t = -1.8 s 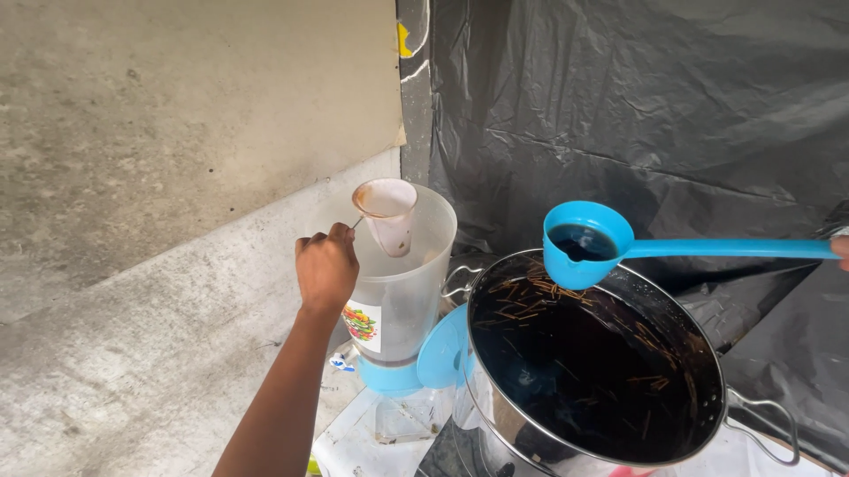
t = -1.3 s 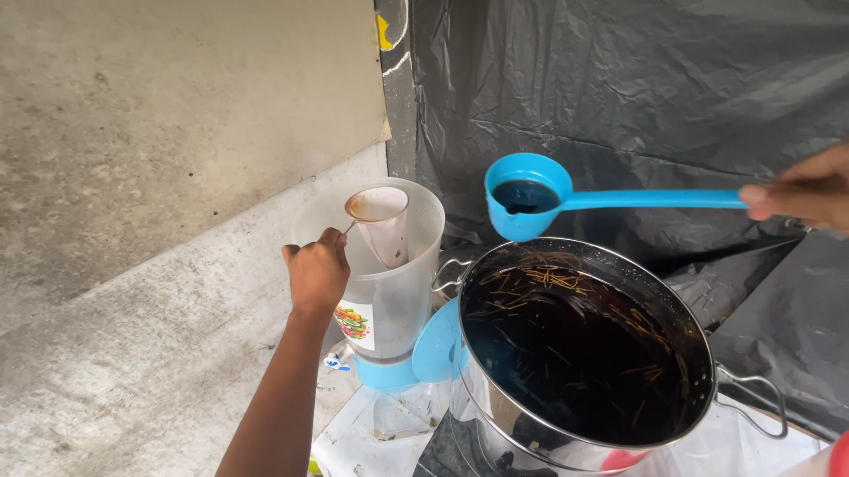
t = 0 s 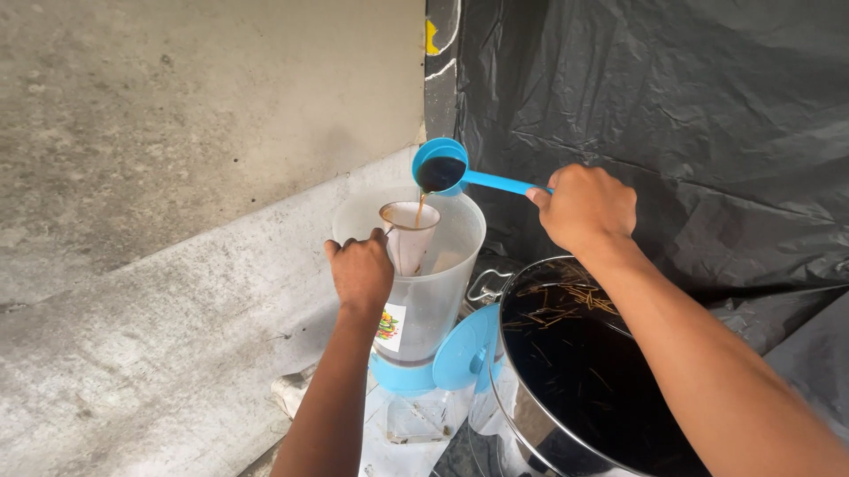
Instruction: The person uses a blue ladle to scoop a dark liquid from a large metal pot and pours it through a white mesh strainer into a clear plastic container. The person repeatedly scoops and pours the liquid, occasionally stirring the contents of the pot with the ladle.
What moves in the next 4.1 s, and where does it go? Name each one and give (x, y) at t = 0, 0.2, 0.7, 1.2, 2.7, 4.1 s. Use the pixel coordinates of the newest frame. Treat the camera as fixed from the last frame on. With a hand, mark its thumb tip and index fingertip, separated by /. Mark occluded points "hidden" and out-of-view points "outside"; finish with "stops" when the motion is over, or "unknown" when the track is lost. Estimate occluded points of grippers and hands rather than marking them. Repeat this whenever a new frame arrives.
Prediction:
right hand: (539, 191)/(555, 200) (534, 192)/(550, 199) (533, 199)/(549, 204) (535, 203)/(551, 206) (536, 207)/(555, 205) (531, 214)/(549, 203)

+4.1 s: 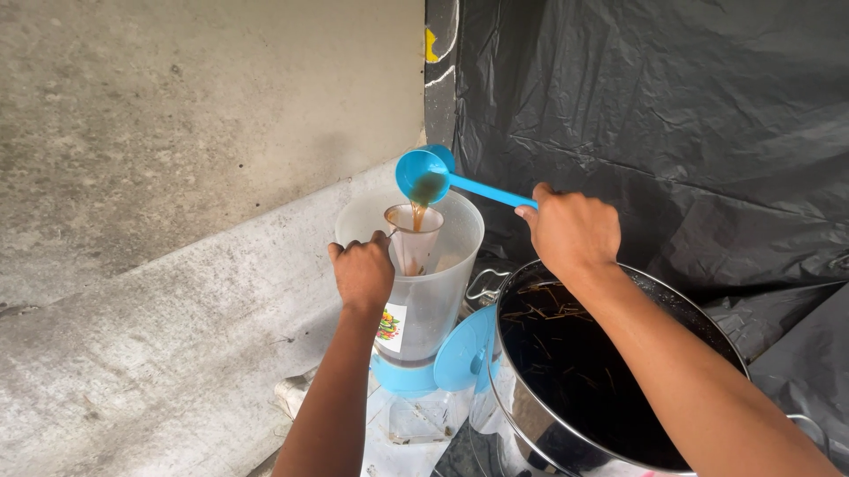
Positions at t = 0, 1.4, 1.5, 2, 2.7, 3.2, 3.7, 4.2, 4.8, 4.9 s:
blue plastic ladle: (447, 178) (439, 184) (443, 174) (459, 155) (482, 154) (483, 145) (477, 148) (466, 167) (460, 189) (463, 188)
white mesh strainer: (413, 233) (413, 232) (414, 230) (411, 224) (408, 203) (403, 181) (398, 172) (397, 195) (388, 211) (387, 210)
left hand: (382, 246)/(379, 250) (381, 244)/(378, 248) (381, 244)/(378, 247) (379, 241)/(376, 246) (372, 228)/(370, 232) (362, 211)/(362, 216) (356, 203)/(356, 207) (359, 223)/(358, 227) (354, 237)/(352, 239) (353, 235)/(352, 238)
right hand: (528, 213)/(544, 204) (526, 228)/(533, 209) (528, 228)/(536, 209) (540, 224)/(551, 224) (554, 228)/(564, 231) (557, 224)/(566, 226) (558, 226)/(564, 230) (551, 238)/(557, 241) (544, 252)/(549, 254) (545, 253)/(551, 254)

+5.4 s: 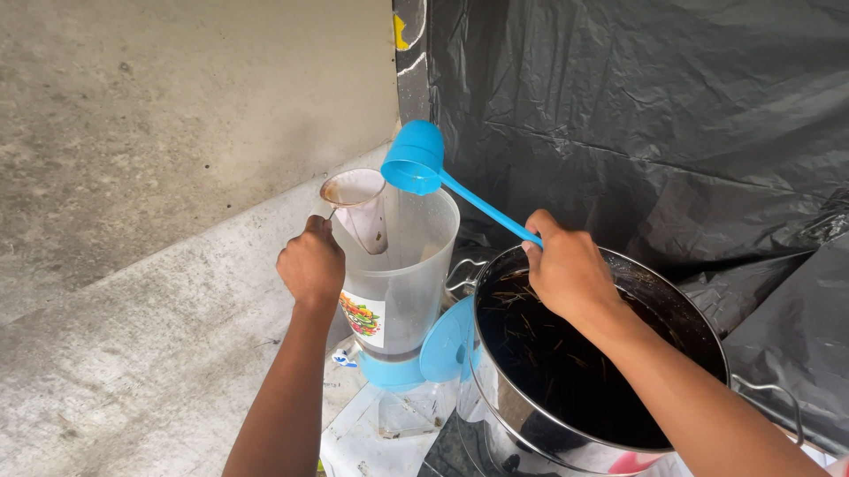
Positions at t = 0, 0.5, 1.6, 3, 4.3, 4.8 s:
white mesh strainer: (357, 203) (356, 200) (365, 207) (370, 211) (373, 214) (378, 222)
left hand: (325, 230)/(323, 232) (323, 229)/(321, 231) (331, 237)/(330, 239) (335, 239)/(335, 241) (342, 243)/(340, 246) (346, 249)/(345, 252)
right hand: (529, 248)/(528, 238) (527, 250)/(527, 241) (514, 252)/(515, 242) (518, 259)/(519, 250) (516, 262)/(515, 257) (524, 276)/(521, 271)

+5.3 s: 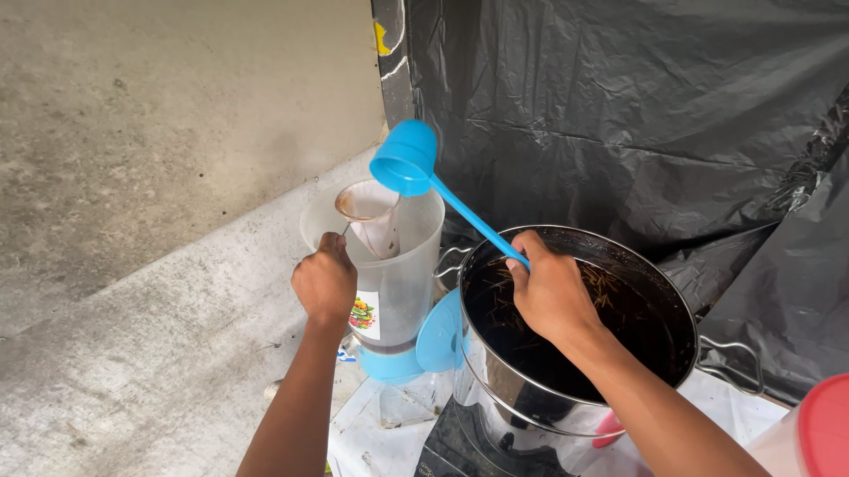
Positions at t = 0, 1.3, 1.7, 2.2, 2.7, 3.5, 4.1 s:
blue plastic ladle: (428, 176) (436, 182) (452, 212) (433, 332) (420, 416) (414, 450) (417, 416)
white mesh strainer: (370, 213) (351, 179) (339, 163) (320, 254) (335, 328) (369, 374) (375, 375)
left hand: (338, 244)/(338, 247) (309, 231)/(319, 232) (289, 225)/(303, 229) (277, 347)/(292, 342) (307, 426)/(312, 417) (343, 447)/(342, 445) (336, 431)/(342, 426)
right hand: (515, 266)/(514, 261) (511, 323)/(508, 319) (552, 376)/(537, 363) unknown

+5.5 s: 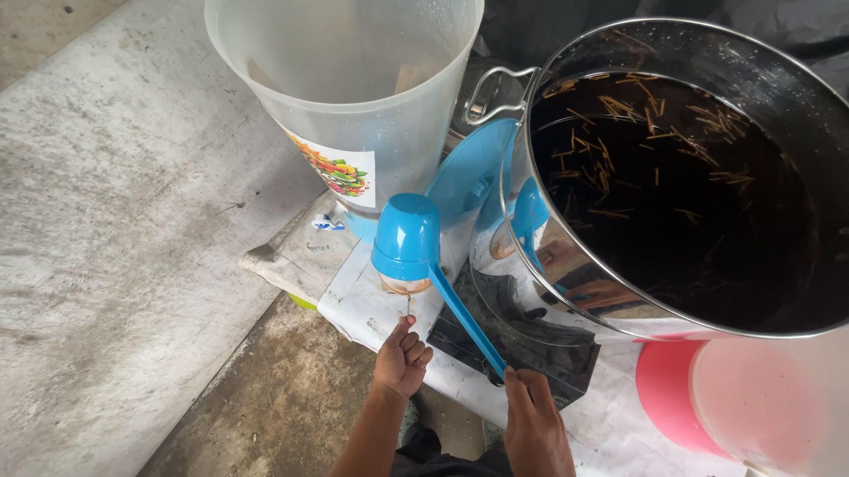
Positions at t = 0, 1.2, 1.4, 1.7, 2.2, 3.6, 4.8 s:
blue plastic ladle: (430, 266) (422, 287) (426, 288) (428, 282) (417, 283) (412, 284) (427, 285)
white mesh strainer: (405, 282) (375, 261) (375, 258) (375, 263) (367, 263) hidden (382, 276)
left hand: (402, 318)/(412, 322) (378, 311)/(386, 323) (382, 307)/(389, 320) (382, 309)/(391, 321) (379, 313)/(386, 325) (385, 316)/(393, 327) (391, 314)/(398, 329)
right hand: (508, 397)/(506, 369) (494, 374)/(494, 350) (501, 366)/(498, 347) (509, 360)/(497, 343) (491, 358)/(485, 348) (485, 335)/(487, 341) (513, 361)/(490, 314)

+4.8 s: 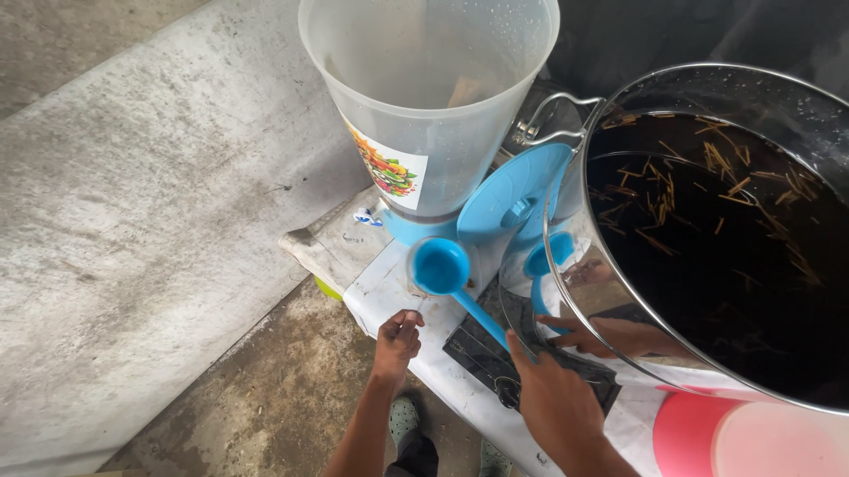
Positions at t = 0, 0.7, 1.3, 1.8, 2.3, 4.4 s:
blue plastic ladle: (456, 290) (448, 280) (454, 277) (420, 223) (397, 95) (472, 107)
white mesh strainer: (413, 274) (409, 278) (407, 272) (429, 266) (431, 262) (436, 229)
right hand: (531, 380)/(514, 330) (516, 378)/(501, 324) (546, 390)/(520, 331) (609, 379)/(558, 298) (588, 302)/(557, 218) (473, 81)/(501, 82)

